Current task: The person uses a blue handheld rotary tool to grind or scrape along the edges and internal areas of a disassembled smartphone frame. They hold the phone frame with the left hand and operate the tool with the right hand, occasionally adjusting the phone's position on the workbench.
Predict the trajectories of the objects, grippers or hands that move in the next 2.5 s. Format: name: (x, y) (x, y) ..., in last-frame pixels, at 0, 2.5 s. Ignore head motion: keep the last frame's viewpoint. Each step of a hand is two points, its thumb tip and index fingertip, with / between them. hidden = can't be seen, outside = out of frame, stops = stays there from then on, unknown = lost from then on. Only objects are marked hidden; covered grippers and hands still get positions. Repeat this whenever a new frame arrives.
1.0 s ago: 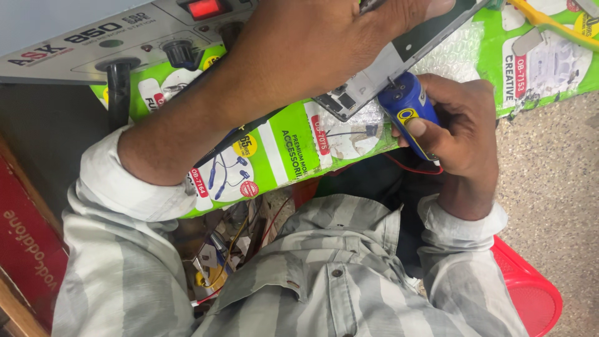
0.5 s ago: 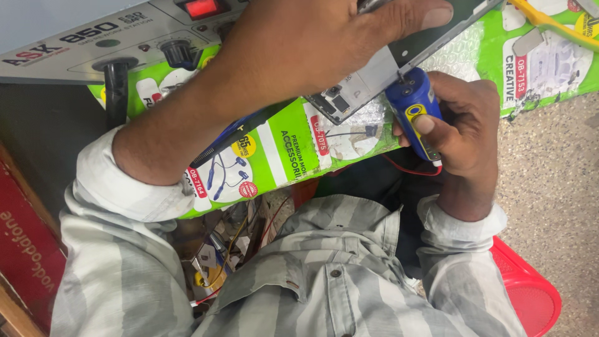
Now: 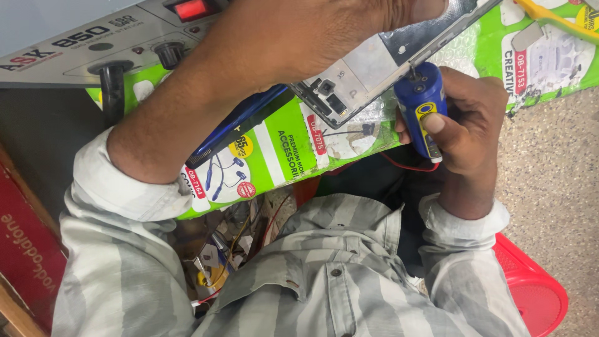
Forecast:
left hand: (418, 14)/(403, 8) (406, 56)/(379, 15)
right hand: (428, 115)/(407, 105) (414, 110)/(399, 103)

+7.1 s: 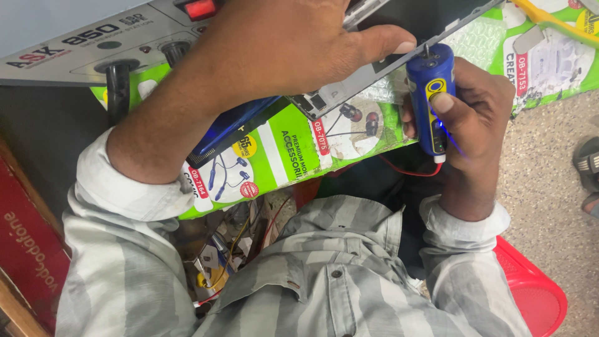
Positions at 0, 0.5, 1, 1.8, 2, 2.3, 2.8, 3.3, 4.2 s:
blue handheld rotary tool: (433, 101) (424, 105) (430, 104) (447, 104) (449, 103) (450, 104) (448, 104) (452, 102) (459, 102)
disassembled smartphone frame: (393, 39) (394, 40) (396, 40) (397, 46) (397, 47) stops
right hand: (437, 96)/(415, 92) (426, 104)/(409, 98) (436, 101)/(414, 97) (459, 105)/(427, 91) (462, 106)/(431, 94) (463, 105)/(430, 93) (459, 103)/(430, 90) (464, 101)/(432, 92) (473, 102)/(436, 92)

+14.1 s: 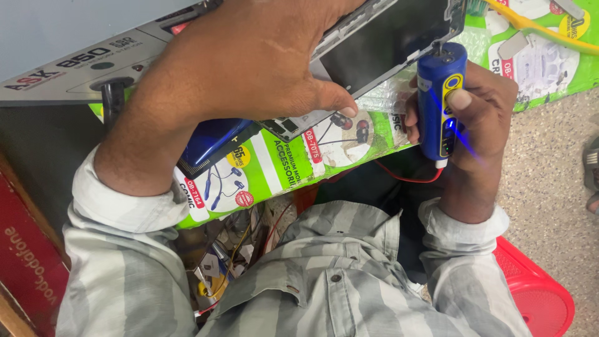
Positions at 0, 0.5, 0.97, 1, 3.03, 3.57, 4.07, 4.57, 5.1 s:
blue handheld rotary tool: (442, 102) (446, 101) (442, 102) (442, 102) (442, 100) (451, 100) (454, 101) (490, 92) (519, 78)
disassembled smartphone frame: (367, 56) (365, 57) hidden hidden (363, 59) (367, 58) (368, 61) (367, 64) (436, 33)
right hand: (457, 97)/(420, 90) (464, 95)/(424, 90) (459, 100)/(422, 91) (459, 100)/(423, 91) (458, 94)/(423, 92) (473, 91)/(427, 89) (479, 92)/(431, 90) (494, 109)/(469, 72) (493, 63)/(512, 55)

